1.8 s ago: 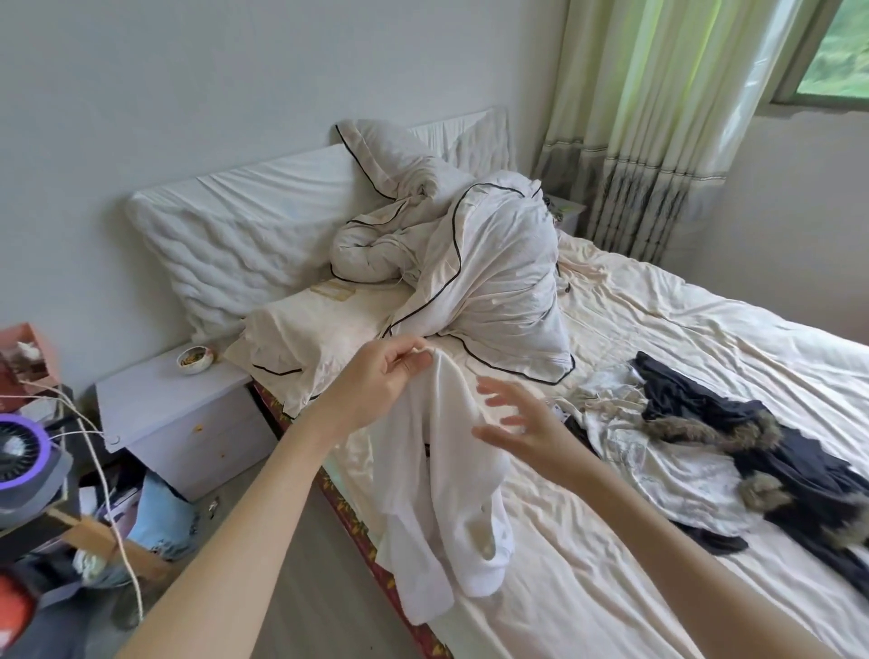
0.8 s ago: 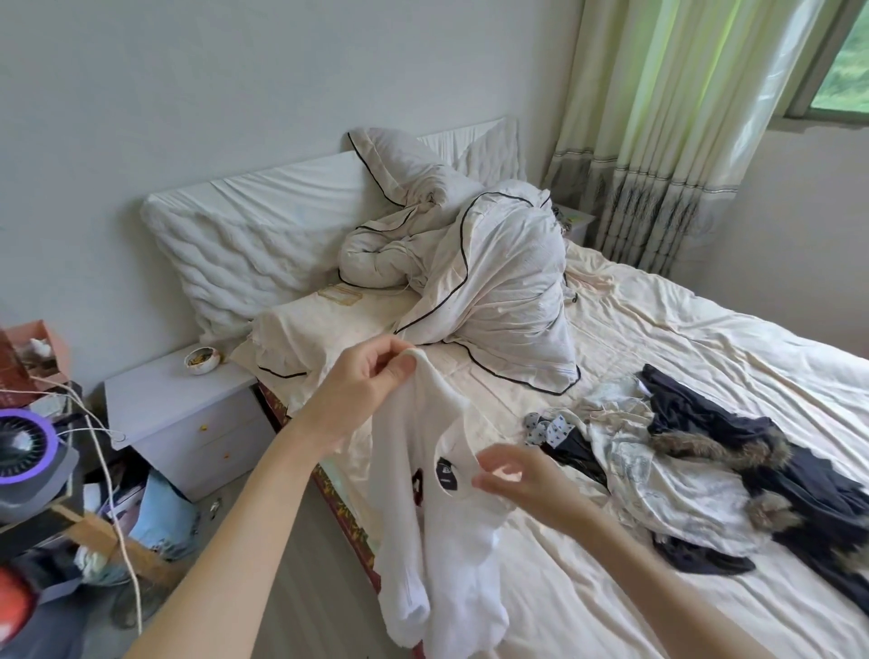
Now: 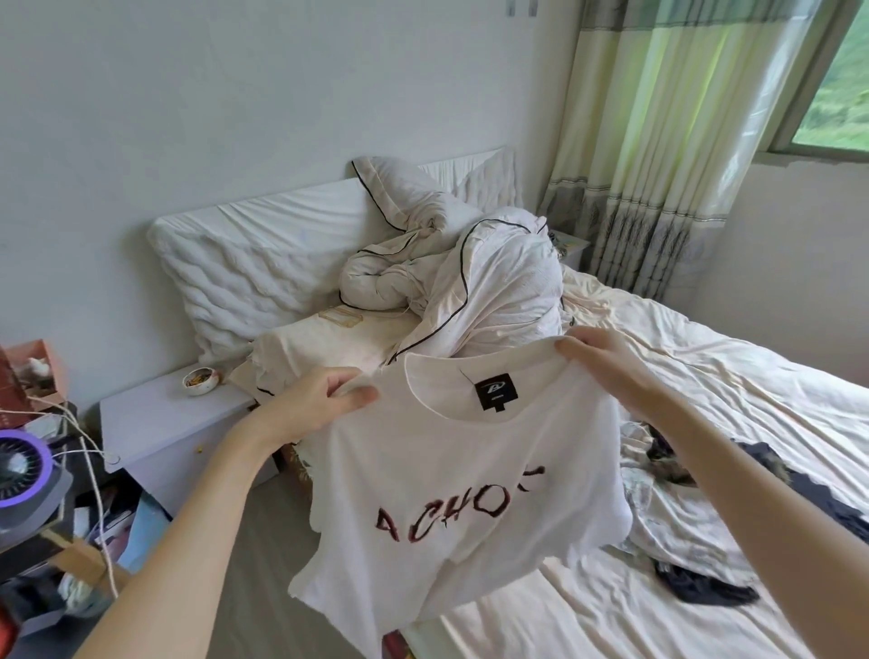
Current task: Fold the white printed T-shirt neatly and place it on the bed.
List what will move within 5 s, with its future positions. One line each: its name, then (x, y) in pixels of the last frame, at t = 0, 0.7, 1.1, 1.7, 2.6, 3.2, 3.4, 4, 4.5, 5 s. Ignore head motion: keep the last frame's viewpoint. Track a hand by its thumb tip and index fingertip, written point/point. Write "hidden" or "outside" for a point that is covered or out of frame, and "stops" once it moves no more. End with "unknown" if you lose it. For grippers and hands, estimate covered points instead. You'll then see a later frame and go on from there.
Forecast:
white printed T-shirt: (459, 496) (454, 409) (476, 384) (471, 447) (454, 534) (445, 440) (445, 454) (448, 472) (449, 464) (424, 448)
left hand: (381, 392)/(374, 410) (366, 217)/(372, 221) (318, 216)/(324, 228) (326, 286)/(331, 289) (336, 360)/(332, 377) (404, 357)/(396, 363) (409, 371)/(401, 375) (407, 397)/(401, 395) (364, 412)/(365, 413) (335, 405)/(335, 414)
right hand: (553, 342)/(567, 358) (603, 229)/(613, 258) (587, 176)/(598, 186) (607, 276)/(638, 311) (578, 335)/(604, 360) (498, 363)/(508, 370) (496, 376)/(501, 382) (488, 395)/(495, 394) (407, 450)/(414, 442) (396, 456)/(410, 450)

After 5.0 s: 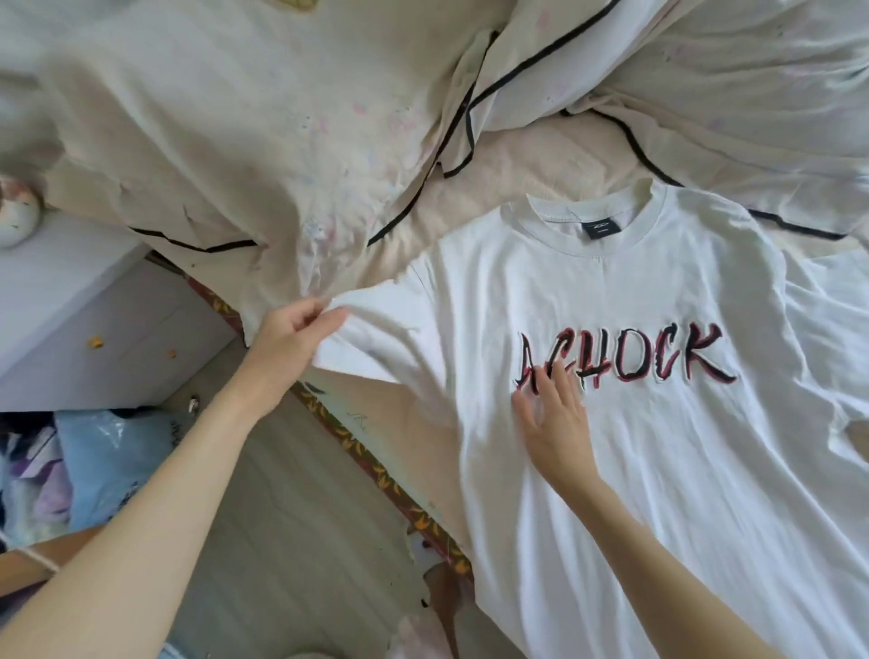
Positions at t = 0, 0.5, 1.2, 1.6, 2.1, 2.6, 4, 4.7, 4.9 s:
white printed T-shirt: (638, 428) (612, 429) (614, 435) (607, 435) (591, 431) (590, 429) (643, 448) (716, 436) (692, 434)
left hand: (351, 308)/(353, 316) (299, 363)/(282, 353) (371, 463)/(371, 468) (333, 500)/(337, 490) (318, 328)/(311, 324) (284, 325)/(272, 320) (679, 409)/(664, 343) (608, 307)/(617, 293) (646, 272)/(634, 270)
right hand: (519, 390)/(537, 361) (431, 415)/(447, 367) (443, 449)/(454, 398) (443, 455)/(461, 405) (422, 482)/(417, 438) (389, 464)/(375, 414) outside (763, 420)/(741, 405) (818, 421)/(802, 437)

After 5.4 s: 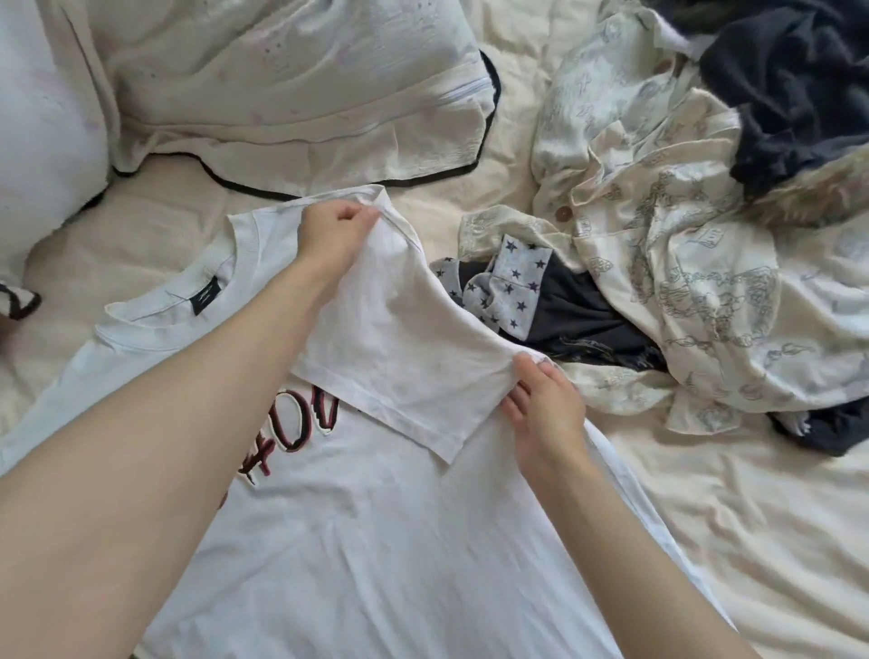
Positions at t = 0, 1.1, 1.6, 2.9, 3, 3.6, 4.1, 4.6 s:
white printed T-shirt: (367, 469) (354, 488) (354, 491) (176, 576) (134, 598) (181, 602) (323, 524) (296, 537)
left hand: (374, 204)/(377, 218) (368, 394)/(364, 349) (384, 561)/(385, 503) outside outside (63, 532)/(76, 484) (190, 591)/(172, 537) (197, 615)/(183, 562)
right hand: (513, 355)/(524, 362) (433, 400)/(432, 366) (458, 539)/(459, 489) (81, 587)/(65, 529) (93, 578)/(75, 520) (247, 585)/(261, 516) (283, 595)/(282, 527) (176, 487)/(186, 506)

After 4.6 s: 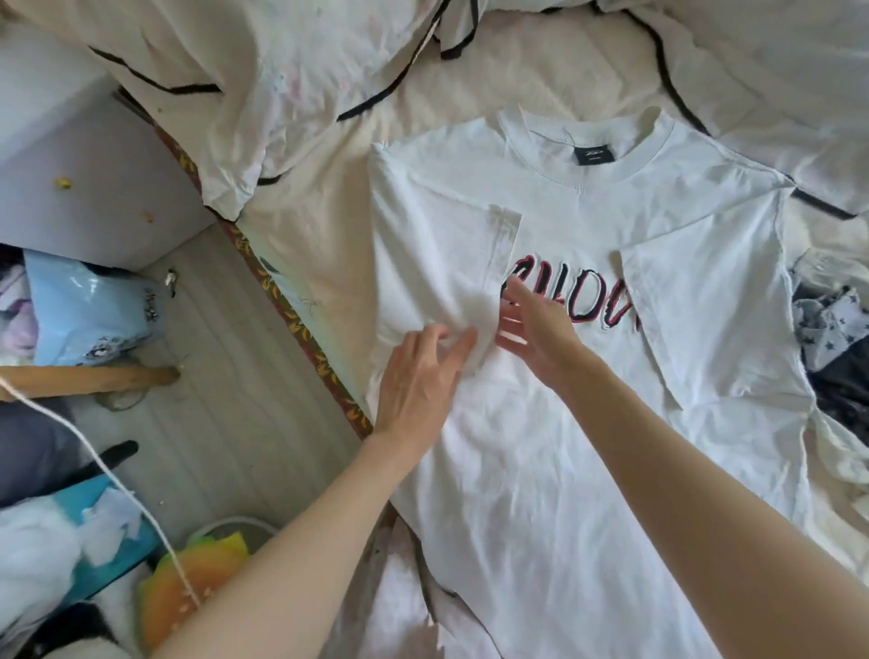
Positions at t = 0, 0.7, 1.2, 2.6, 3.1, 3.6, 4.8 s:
white printed T-shirt: (591, 380) (562, 354) (525, 341) (574, 402) (572, 458) (577, 486) (647, 539)
left hand: (442, 379)/(466, 336) (385, 329)/(376, 321) (393, 342)/(378, 357) (390, 464)/(389, 480) (319, 592)/(319, 583) (349, 631)/(348, 642) (289, 638)/(285, 608)
right hand: (503, 280)/(491, 299) (454, 180)/(478, 159) (388, 139)/(400, 150) (570, 494)/(580, 461) outside/(717, 632) outside outside

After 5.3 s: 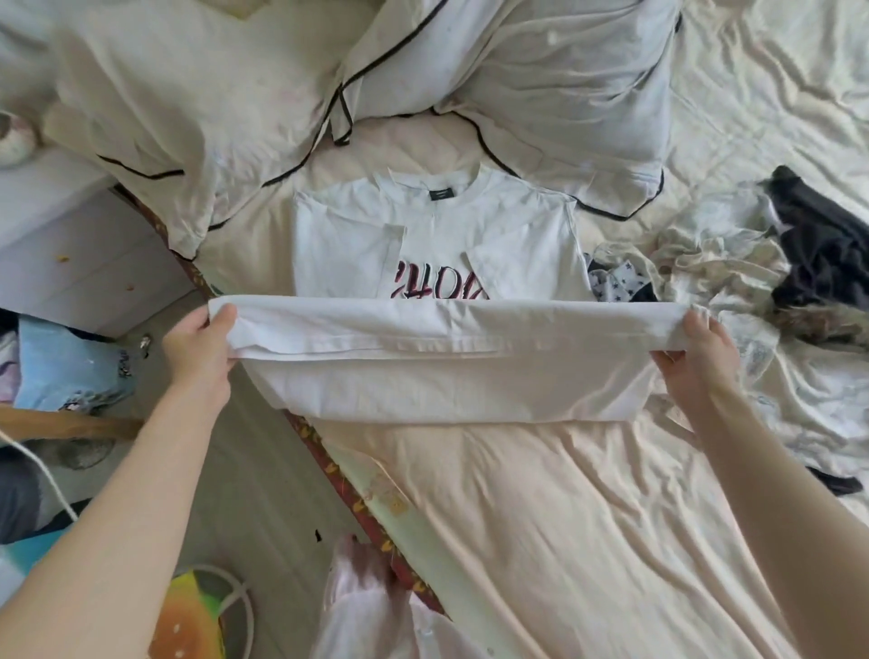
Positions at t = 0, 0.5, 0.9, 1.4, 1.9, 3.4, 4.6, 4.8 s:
white printed T-shirt: (448, 312) (440, 290) (443, 287) (443, 250) (441, 262) stops
left hand: (230, 305)/(226, 297) (276, 304)/(304, 284) (268, 242)/(268, 250) (247, 183)/(246, 180) (287, 215)/(281, 214) (250, 354)/(256, 353) (277, 364)/(276, 364) (272, 354)/(272, 359)
right hand: (686, 310)/(683, 304) (623, 301)/(621, 277) (622, 274)/(617, 272) (642, 190)/(640, 203) (588, 202)/(609, 205) (632, 330)/(626, 340) (423, 363)/(434, 331) (426, 364)/(432, 336)

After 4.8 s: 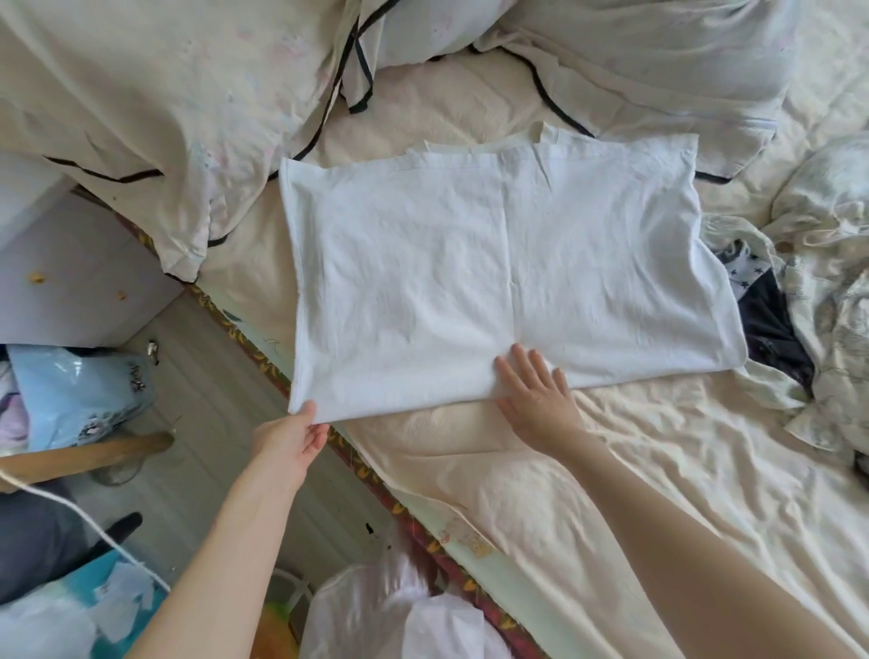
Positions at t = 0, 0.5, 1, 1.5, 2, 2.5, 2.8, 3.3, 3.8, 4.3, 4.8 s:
white printed T-shirt: (505, 274) (610, 268) (620, 268) (613, 267) (624, 273) (558, 416) (579, 419) (596, 376) (592, 342) (572, 341) (569, 343)
left hand: (318, 405)/(318, 409) (508, 261)/(511, 279) (650, 373)/(659, 362) (524, 366)/(528, 369) (528, 373)/(529, 378) (461, 539)/(466, 536) (479, 518)/(491, 509) (489, 401)/(491, 392) (504, 309)/(495, 332) (470, 315)/(461, 336) (543, 332)/(535, 292)
right hand: (500, 395)/(500, 355) (601, 312)/(572, 321) (725, 321)/(715, 329) (729, 336)/(754, 354) (731, 348)/(753, 363) (663, 549)/(655, 553) (690, 533)/(689, 524) (715, 481)/(709, 444) (691, 309)/(686, 328) (676, 293)/(676, 318) (608, 331)/(621, 298)

